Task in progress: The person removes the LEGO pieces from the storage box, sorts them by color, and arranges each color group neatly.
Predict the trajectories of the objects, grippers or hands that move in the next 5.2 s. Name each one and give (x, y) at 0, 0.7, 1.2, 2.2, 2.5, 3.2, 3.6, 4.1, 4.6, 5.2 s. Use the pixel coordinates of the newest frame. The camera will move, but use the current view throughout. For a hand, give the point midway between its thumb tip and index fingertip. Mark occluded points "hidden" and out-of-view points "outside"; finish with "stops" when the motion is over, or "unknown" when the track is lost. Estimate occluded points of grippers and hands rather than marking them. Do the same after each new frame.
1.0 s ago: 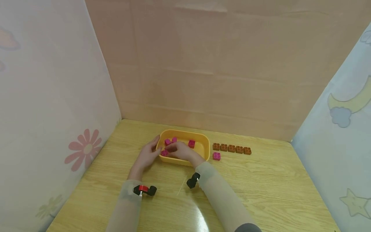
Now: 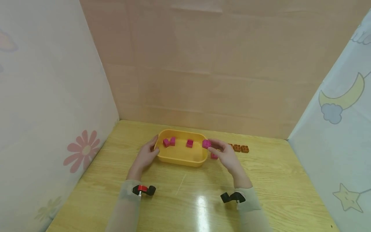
pink square LEGO brick: (206, 144) (225, 156) stops
right hand: (211, 145) (230, 157) (229, 157) (229, 157) (228, 156) (203, 144) (192, 142) (191, 143) (191, 144) (191, 146)

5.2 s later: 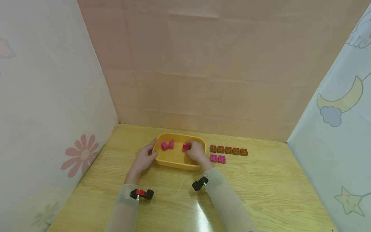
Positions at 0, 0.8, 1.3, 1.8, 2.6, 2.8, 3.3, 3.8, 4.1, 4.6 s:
pink square LEGO brick: (185, 148) (184, 145) (184, 144) (185, 143) (190, 139) (196, 142) (212, 147) (223, 148) (230, 152) (233, 159)
right hand: (189, 149) (186, 146) (185, 145) (185, 143) (190, 140) (197, 143) (213, 147) (226, 148) (232, 153) (236, 160)

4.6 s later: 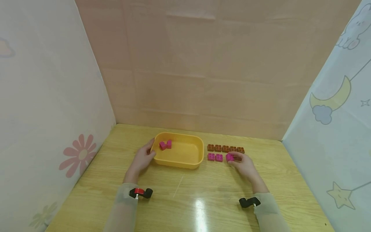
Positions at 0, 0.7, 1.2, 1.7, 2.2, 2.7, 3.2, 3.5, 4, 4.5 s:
right hand: (232, 158) (230, 159) (230, 160) (230, 160) (230, 160) (230, 160) (231, 158) (229, 153) (217, 147) (196, 143)

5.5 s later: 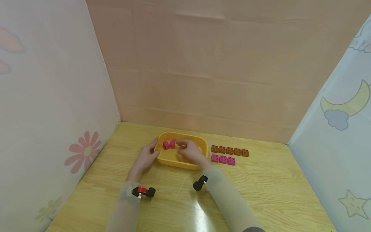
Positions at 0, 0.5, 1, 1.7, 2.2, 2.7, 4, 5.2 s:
pink square LEGO brick: (173, 143) (172, 143) (173, 143) (172, 143) (172, 144) (173, 145) (186, 143) (216, 146)
right hand: (179, 148) (175, 145) (173, 144) (173, 146) (173, 146) (174, 146) (187, 144) (219, 148)

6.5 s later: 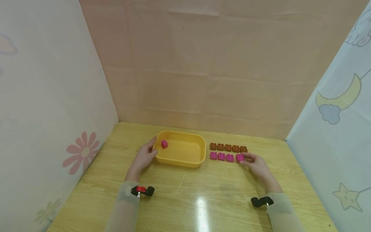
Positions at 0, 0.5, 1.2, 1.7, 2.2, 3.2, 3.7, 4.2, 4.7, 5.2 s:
right hand: (244, 158) (243, 159) (243, 160) (243, 161) (243, 160) (211, 143) (178, 143) (168, 143) (167, 144) (165, 145)

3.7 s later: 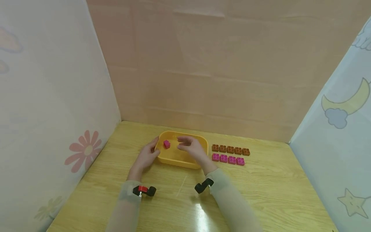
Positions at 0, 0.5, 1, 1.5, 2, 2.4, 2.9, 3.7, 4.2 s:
pink square LEGO brick: (167, 144) (167, 144) (167, 144) (166, 144) (166, 144) (173, 140) (195, 138) (237, 153) (251, 162)
right hand: (180, 143) (170, 144) (169, 145) (167, 145) (167, 146) (173, 141) (196, 139) (241, 155) (255, 163)

